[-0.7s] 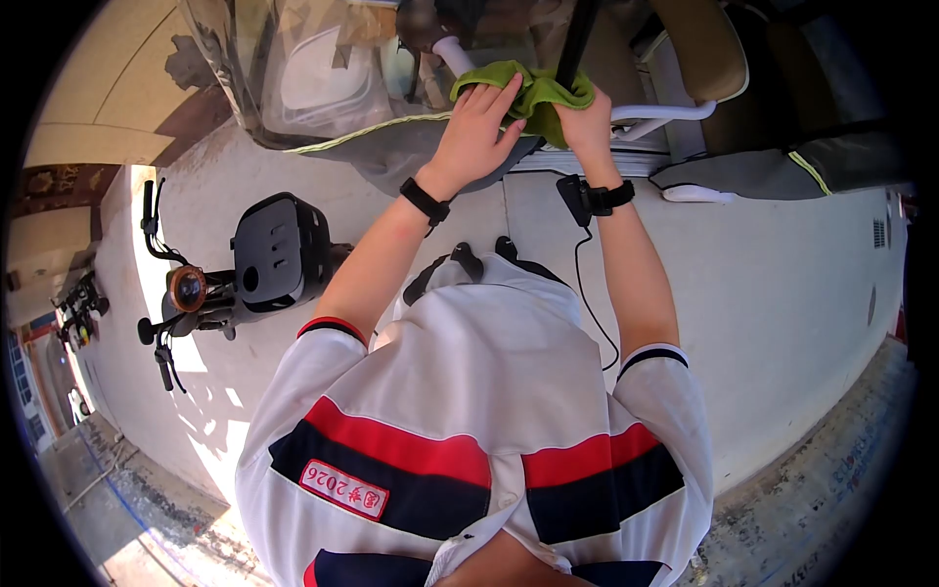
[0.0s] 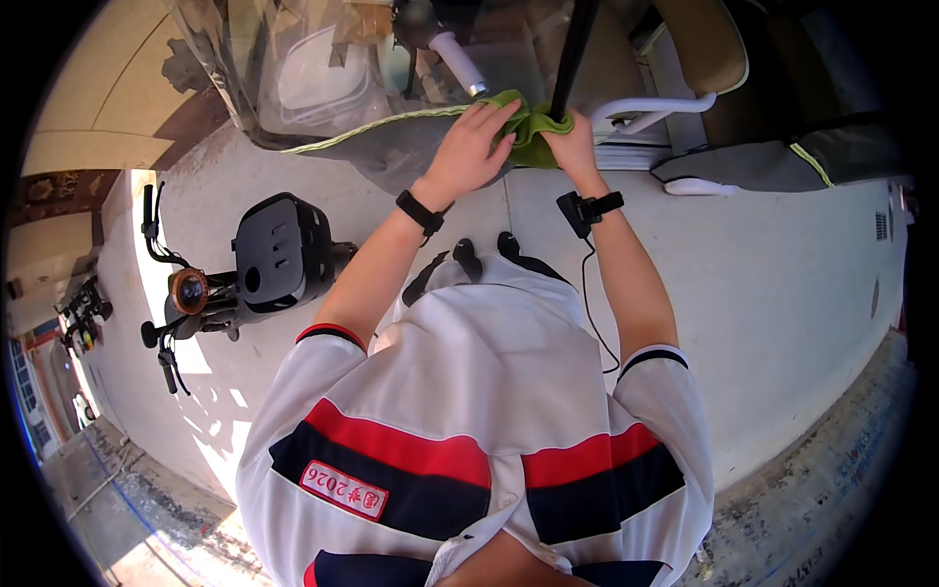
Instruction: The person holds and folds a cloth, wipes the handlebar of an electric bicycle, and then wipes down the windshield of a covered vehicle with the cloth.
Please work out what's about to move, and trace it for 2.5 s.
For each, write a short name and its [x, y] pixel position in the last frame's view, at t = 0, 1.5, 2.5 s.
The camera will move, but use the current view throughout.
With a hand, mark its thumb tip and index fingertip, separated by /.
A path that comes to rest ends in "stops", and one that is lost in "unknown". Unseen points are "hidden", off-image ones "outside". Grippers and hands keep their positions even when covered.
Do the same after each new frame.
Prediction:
green cleaning cloth: [528, 128] [507, 42] [551, 53]
left hand: [509, 138]/[518, 102] [487, 36]/outside [529, 82]/[541, 21]
right hand: [535, 122]/[538, 113] [553, 41]/[554, 27] [562, 52]/[560, 28]

